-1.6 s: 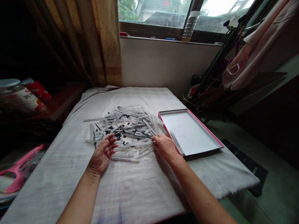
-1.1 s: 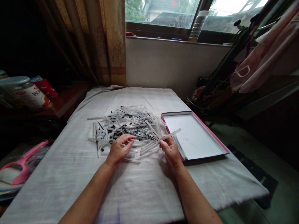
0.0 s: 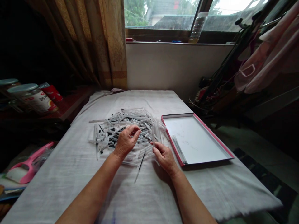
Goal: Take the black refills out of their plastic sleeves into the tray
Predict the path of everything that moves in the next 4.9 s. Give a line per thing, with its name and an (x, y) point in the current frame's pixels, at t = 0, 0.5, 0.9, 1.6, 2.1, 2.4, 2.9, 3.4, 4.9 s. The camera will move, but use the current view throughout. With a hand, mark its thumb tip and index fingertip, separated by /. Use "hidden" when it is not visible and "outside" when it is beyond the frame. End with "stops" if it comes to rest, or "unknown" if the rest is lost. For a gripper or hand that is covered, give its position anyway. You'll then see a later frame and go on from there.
clear plastic pen barrel: (155, 138) (158, 134) (157, 136) (163, 138) (163, 137) (151, 141) (148, 143) (146, 142) (112, 142)
thin black refill: (140, 167) (153, 172) (153, 172) (154, 173) (156, 149) (144, 140) hidden hidden hidden
left hand: (140, 130)/(140, 131) (131, 136)/(130, 142) (135, 142)/(136, 142) (158, 165)/(152, 163) (152, 152)/(151, 154) (140, 142)/(141, 144) (136, 144)/(136, 145) (137, 139)/(137, 141) (111, 143)/(118, 138)
right hand: (154, 147)/(150, 144) (156, 144)/(153, 141) (157, 143)/(158, 133) (165, 140)/(163, 133) (163, 142)/(163, 133) (162, 143)/(158, 142) (160, 145)/(156, 144) (155, 148)/(153, 145) (127, 154)/(125, 154)

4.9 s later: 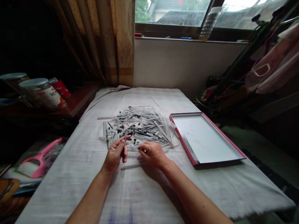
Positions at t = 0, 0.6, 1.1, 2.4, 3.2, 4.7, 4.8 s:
clear plastic pen barrel: (125, 139) (129, 143) (128, 142) (140, 149) (143, 150) stops
left hand: (126, 140)/(130, 136) (130, 143)/(135, 141) (131, 143)/(134, 141) (140, 153)/(144, 148) stops
right hand: (139, 152)/(137, 152) (137, 143)/(136, 144) (135, 138)/(135, 140) (149, 147)/(144, 146) (149, 147)/(149, 152) (149, 150)/(147, 149) (149, 150)/(147, 150)

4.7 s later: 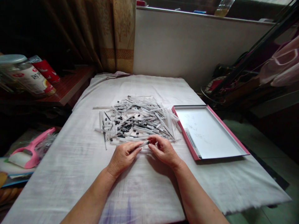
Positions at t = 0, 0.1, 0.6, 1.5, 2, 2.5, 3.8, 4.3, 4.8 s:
clear plastic pen barrel: (143, 144) (143, 144) (143, 144) (145, 140) (144, 140) (146, 141) (159, 133) (157, 136) (156, 139)
left hand: (140, 148)/(145, 143) (140, 148)/(145, 143) (140, 148)/(144, 144) (136, 143)/(136, 151) (136, 143)/(136, 143) (137, 144)/(138, 144) (131, 130)/(133, 128) (145, 132)/(142, 131) (148, 135)/(144, 132)
right hand: (149, 144)/(147, 143) (149, 144)/(147, 144) (149, 143)/(148, 145) (155, 138)/(153, 139) (154, 136)/(154, 141) (158, 136)/(158, 139) (171, 141)/(166, 138) (168, 144)/(162, 141) (165, 145)/(159, 142)

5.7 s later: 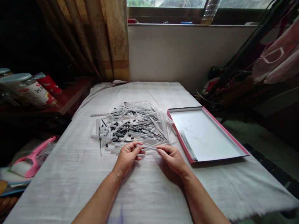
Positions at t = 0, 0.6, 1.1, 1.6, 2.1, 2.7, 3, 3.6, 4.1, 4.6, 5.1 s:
clear plastic pen barrel: (149, 148) (190, 128) (188, 143) (188, 144) (191, 146) stops
clear plastic pen barrel: hidden hidden hidden hidden (135, 141) (135, 145) (133, 150) (129, 145) (136, 148) (137, 149) (128, 143)
thin black refill: hidden hidden hidden hidden hidden hidden hidden hidden (156, 135) (149, 140) (130, 136)
left hand: (145, 146)/(143, 145) (138, 142)/(136, 135) (135, 142)/(134, 135) (121, 138)/(120, 134) (117, 139)/(119, 139) (126, 147)/(128, 147) (127, 145)/(129, 145) (131, 148)/(133, 145) (134, 150)/(137, 147) (135, 151)/(138, 147) (128, 146)/(131, 144)
right hand: (157, 150)/(154, 149) (196, 134)/(192, 130) (199, 149)/(193, 148) (198, 149)/(194, 149) (155, 141)/(153, 139) (146, 148)/(143, 146) (142, 151)/(140, 150) (156, 140)/(155, 140) (151, 137)/(153, 137) (145, 142)/(145, 140) (144, 145)/(139, 142)

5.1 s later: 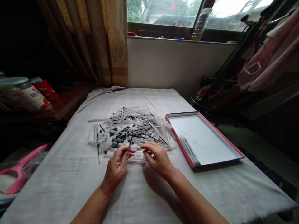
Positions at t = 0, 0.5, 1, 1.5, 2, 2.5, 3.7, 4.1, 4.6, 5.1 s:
clear plastic pen barrel: (128, 149) (128, 149) (134, 152) (139, 152) (140, 155) (141, 155) (141, 155) (141, 155) (140, 155) (146, 142)
left hand: (129, 152)/(132, 150) (128, 152)/(130, 148) (133, 156)/(136, 150) (135, 157)/(138, 152) (136, 159)/(139, 154) (137, 159)/(140, 155) (137, 159)/(141, 155) (137, 159)/(141, 155) (137, 159)/(141, 156) (117, 150)/(121, 147)
right hand: (145, 150)/(140, 148) (152, 136)/(151, 138) (146, 150)/(146, 150) (146, 153)/(143, 151) (146, 154)/(144, 156) (147, 152)/(146, 159) (146, 154)/(146, 157) (146, 154)/(147, 160) (145, 156)/(142, 155) (157, 142)/(158, 142)

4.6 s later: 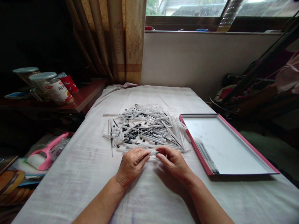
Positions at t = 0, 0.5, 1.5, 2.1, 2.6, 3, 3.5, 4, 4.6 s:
clear plastic pen barrel: (153, 153) (160, 141) (151, 145) (154, 154) (154, 155) (154, 152) (205, 132) (207, 151) (208, 153)
left hand: (150, 157)/(153, 154) (130, 145)/(133, 142) (139, 147)/(140, 145) (145, 155)/(147, 154) (146, 155)/(148, 154) (145, 153)/(147, 152) (143, 150)/(143, 141) stops
right hand: (157, 155)/(154, 153) (172, 142)/(172, 142) (165, 148)/(161, 147) (163, 155)/(158, 153) (162, 155)/(158, 155) (163, 153)/(158, 152) (213, 141)/(207, 139) (220, 159)/(212, 156) (215, 151)/(210, 150)

